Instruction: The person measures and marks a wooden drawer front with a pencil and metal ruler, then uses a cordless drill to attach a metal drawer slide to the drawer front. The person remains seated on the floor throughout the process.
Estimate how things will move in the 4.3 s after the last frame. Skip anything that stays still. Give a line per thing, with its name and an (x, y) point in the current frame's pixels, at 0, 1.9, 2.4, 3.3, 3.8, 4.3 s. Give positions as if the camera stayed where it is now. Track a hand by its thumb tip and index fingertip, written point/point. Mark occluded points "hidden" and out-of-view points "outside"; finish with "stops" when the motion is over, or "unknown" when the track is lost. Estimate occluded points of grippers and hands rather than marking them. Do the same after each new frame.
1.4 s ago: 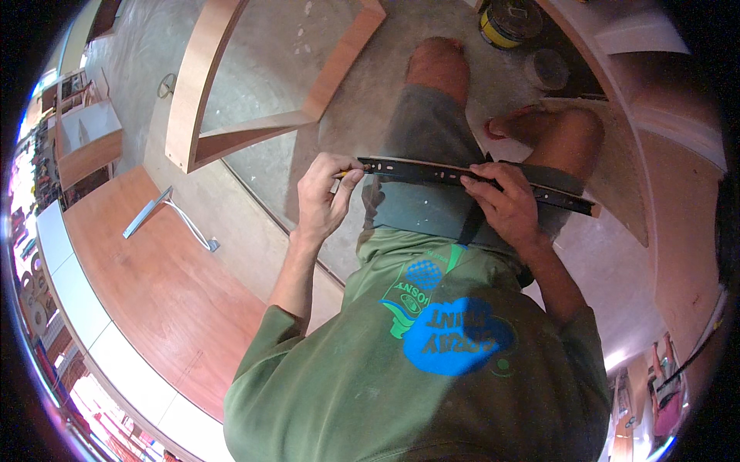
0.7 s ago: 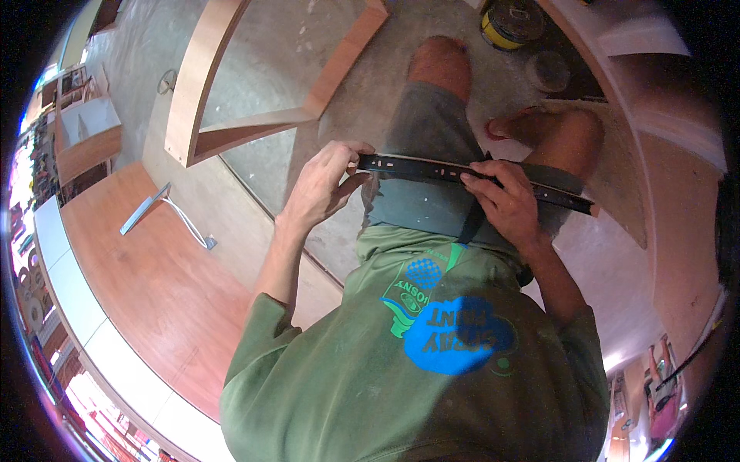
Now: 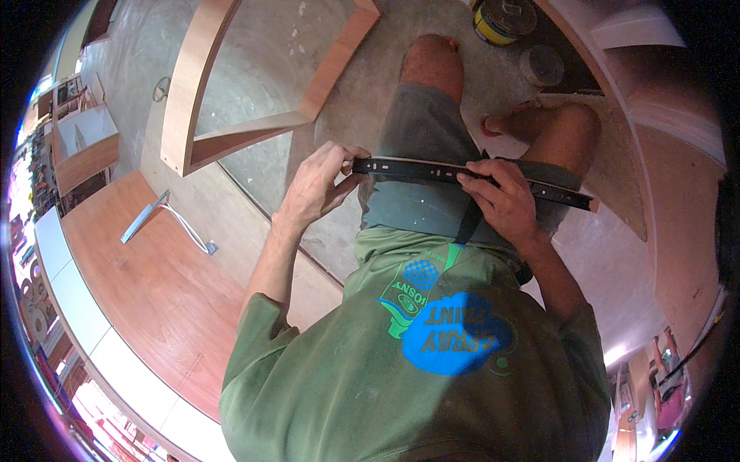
black metal drawer slide: (465, 174) (466, 177) (467, 175) (469, 176) (517, 179) (509, 177)
thin wooden strip: (462, 165) (462, 168) (463, 166) (463, 165) (529, 176) (527, 176)
yellow pencil: (346, 169) (343, 174) (348, 162) (358, 139) (424, 139) (413, 141)
left hand: (359, 177)/(356, 158) (358, 173)/(358, 165) (360, 171)/(360, 165) (363, 167)/(366, 148) (418, 177)/(429, 151) (412, 172)/(418, 148)

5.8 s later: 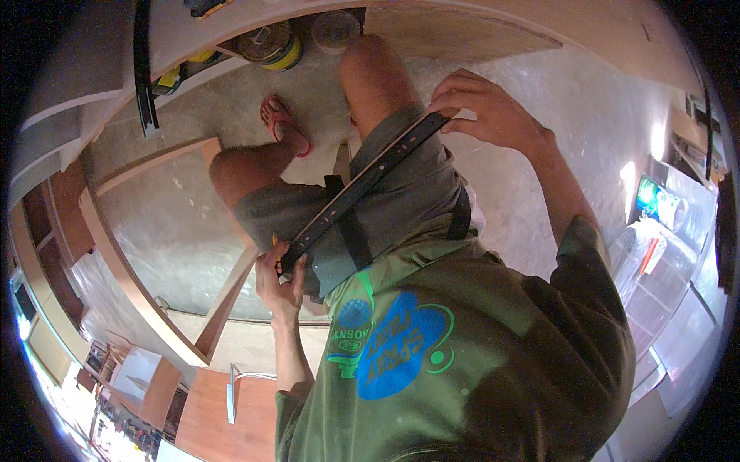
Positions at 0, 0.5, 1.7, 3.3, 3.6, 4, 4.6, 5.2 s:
black metal drawer slide: (360, 187) (358, 189) (357, 187) (320, 224) (325, 214) (324, 213) (324, 214) (341, 195)
thin wooden strip: (355, 181) (354, 182) (353, 181) (319, 180) (317, 169) (318, 170) (317, 171) (337, 190)
yellow pencil: (275, 245) (277, 245) (275, 243) (390, 153) (391, 152) hidden hidden (302, 149)
left hand: (301, 257)/(282, 245) (301, 258)/(283, 245) (300, 255)/(281, 244) (389, 150)/(386, 149) (389, 147)/(386, 146) (391, 148)/(388, 147) (395, 149)/(393, 148) (289, 156)/(297, 144)
right hand: (447, 132)/(433, 109) (450, 132)/(435, 106) (420, 133)/(423, 111) (413, 140)/(419, 126) (412, 139)/(417, 122) (409, 139)/(415, 124) (408, 140)/(416, 124) (415, 137)/(417, 120)

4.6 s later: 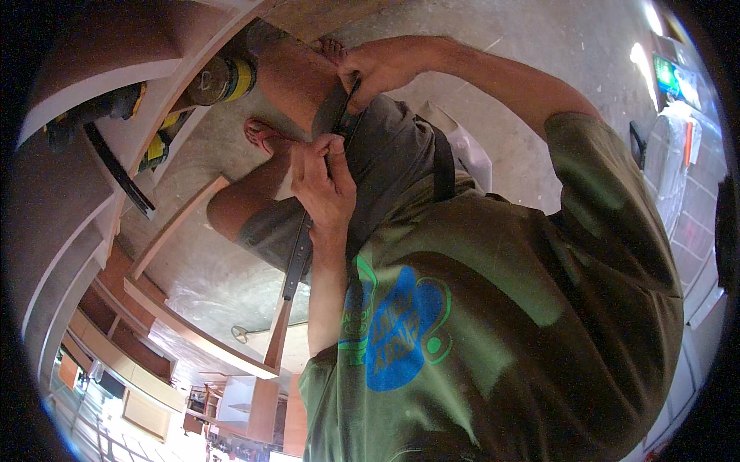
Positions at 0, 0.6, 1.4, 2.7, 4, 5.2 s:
black metal drawer slide: (308, 222) (317, 198) (323, 206) (321, 202) (325, 209) (324, 210)
thin wooden strip: (286, 187) (312, 194) (316, 199) (315, 193) (318, 203) (317, 202)
yellow pencil: hidden (248, 186) (299, 249) hidden (294, 258) (299, 283)
left hand: (335, 139)/(334, 138) (237, 199)/(244, 182) (301, 239)/(302, 239) (301, 240)/(301, 237) (319, 257)/(290, 254) (302, 270)/(300, 268)
right hand: (356, 117)/(362, 95) (360, 112)/(359, 91) (367, 99)/(374, 87) (366, 102)/(373, 87) (370, 92)/(374, 80) (374, 89)/(376, 77)

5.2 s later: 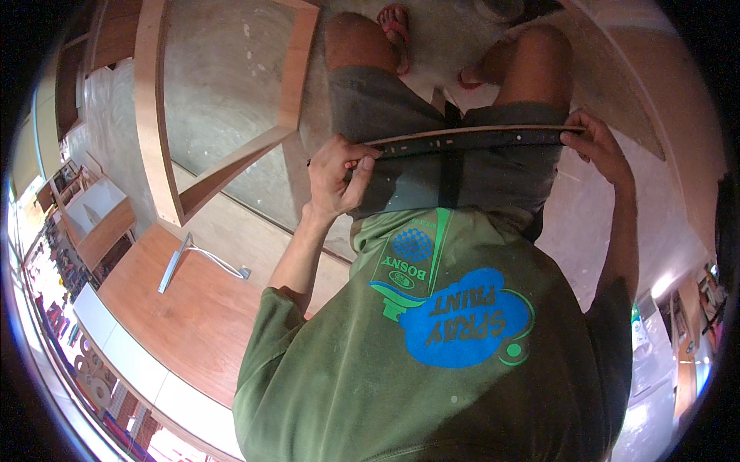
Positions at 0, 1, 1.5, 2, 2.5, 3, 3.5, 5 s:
black metal drawer slide: (449, 142) (450, 140) (452, 141) (455, 138) (459, 137) (479, 134) (474, 137) (473, 146)
thin wooden strip: (451, 131) (453, 130) (455, 130) (459, 129) (463, 128) (482, 126) (476, 129) (478, 138)
yellow pencil: (350, 164) hidden hidden (374, 141) (374, 143) (368, 147) (370, 148) (390, 152)
left hand: (369, 157)/(372, 153) (372, 154)/(375, 154) (363, 151)/(364, 145) (385, 165)/(382, 132) (385, 160)/(381, 134) (384, 158)/(377, 133) (385, 161)/(378, 136) (400, 169)/(395, 145)
right hand: (563, 136)/(567, 132) (563, 134)/(567, 134) (562, 135)/(566, 132) (560, 136)/(562, 131) (556, 133)/(560, 129) (564, 138)/(570, 112) (561, 152)/(565, 125) (502, 165)/(495, 134)

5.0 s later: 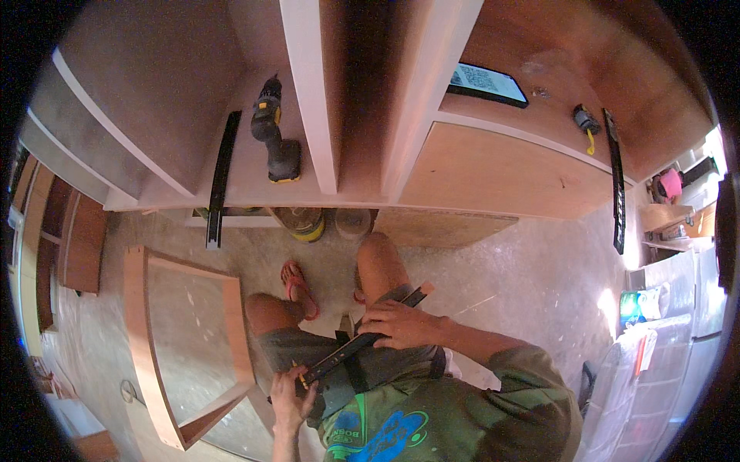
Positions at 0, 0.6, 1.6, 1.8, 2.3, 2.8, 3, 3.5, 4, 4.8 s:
black metal drawer slide: (349, 349) (347, 349) (325, 342) (303, 350) (180, 375) (160, 349) (162, 347) (159, 351) (166, 354) (205, 352)
thin wooden strip: (349, 342) (348, 340) (325, 330) (299, 340) (172, 368) (166, 346) (168, 344) (166, 348) (173, 352) (215, 351)
yellow pencil: (301, 377) (303, 374) (286, 386) (274, 399) (195, 446) (166, 409) (168, 408) (165, 411) (169, 421) (178, 424)
wooden drawer frame: (141, 352) (141, 352) (141, 352) (141, 352) (141, 352) (165, 354) (169, 348) (167, 351) (173, 350) (204, 342)
left hand: (314, 385)/(300, 371) (316, 384)/(302, 369) (301, 393)/(283, 381) (289, 403)/(269, 395) (203, 439)/(184, 439) (174, 407)/(159, 404) (176, 405)/(159, 403) (173, 405)/(157, 403) (177, 415)/(160, 410) (188, 423)/(171, 414)
right hand: (377, 348)/(357, 333) (377, 342)/(362, 326) (349, 244)/(347, 223) (334, 271)/(330, 255) (253, 304)/(253, 299) (166, 328)/(170, 336) (165, 318)/(168, 324) (161, 331)/(164, 333) (173, 342)/(174, 339) (209, 357)/(208, 351)

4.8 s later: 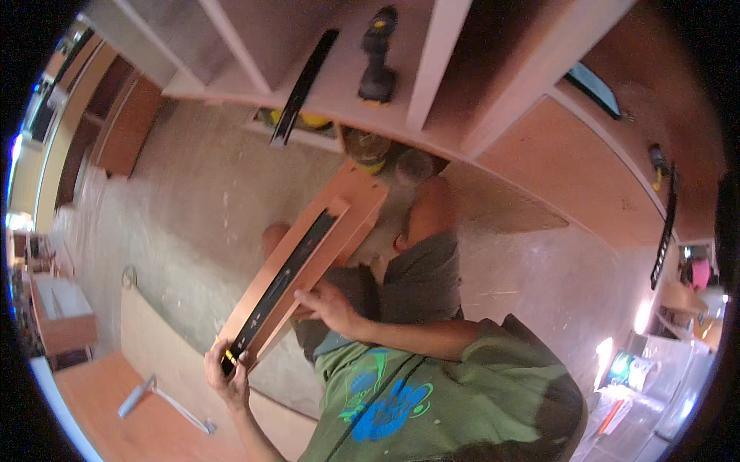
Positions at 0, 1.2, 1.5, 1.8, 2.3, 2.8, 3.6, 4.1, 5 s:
black metal drawer slide: (280, 284) (304, 292) (299, 303) (297, 299) (293, 296) (292, 293) (308, 302) (321, 299) (321, 299)
thin wooden strip: (291, 285) (315, 294) (311, 304) (308, 300) (303, 299) (303, 295) (319, 303) (332, 300) (332, 300)
yellow pencil: (230, 357) (258, 360) (211, 417) hidden hidden hidden hidden hidden hidden
wooden drawer frame: (303, 281) (333, 293) (322, 299) (321, 297) (316, 294) (315, 290) (331, 298) (344, 298) (344, 298)
left hand: (242, 357)/(225, 345) (274, 366)/(250, 351) (211, 418)/(204, 406) (244, 382)/(240, 367) (233, 372)/(233, 348) (231, 361)/(231, 340) (247, 374)/(246, 354) (194, 403)/(188, 393) outside
right hand: (296, 295)/(291, 286) (394, 218)/(396, 183) (400, 219)/(400, 185) (391, 214)/(390, 196) (393, 209)/(395, 195) (393, 205)/(396, 192) (408, 215)/(410, 197) (425, 228)/(426, 209) (434, 229)/(438, 219)

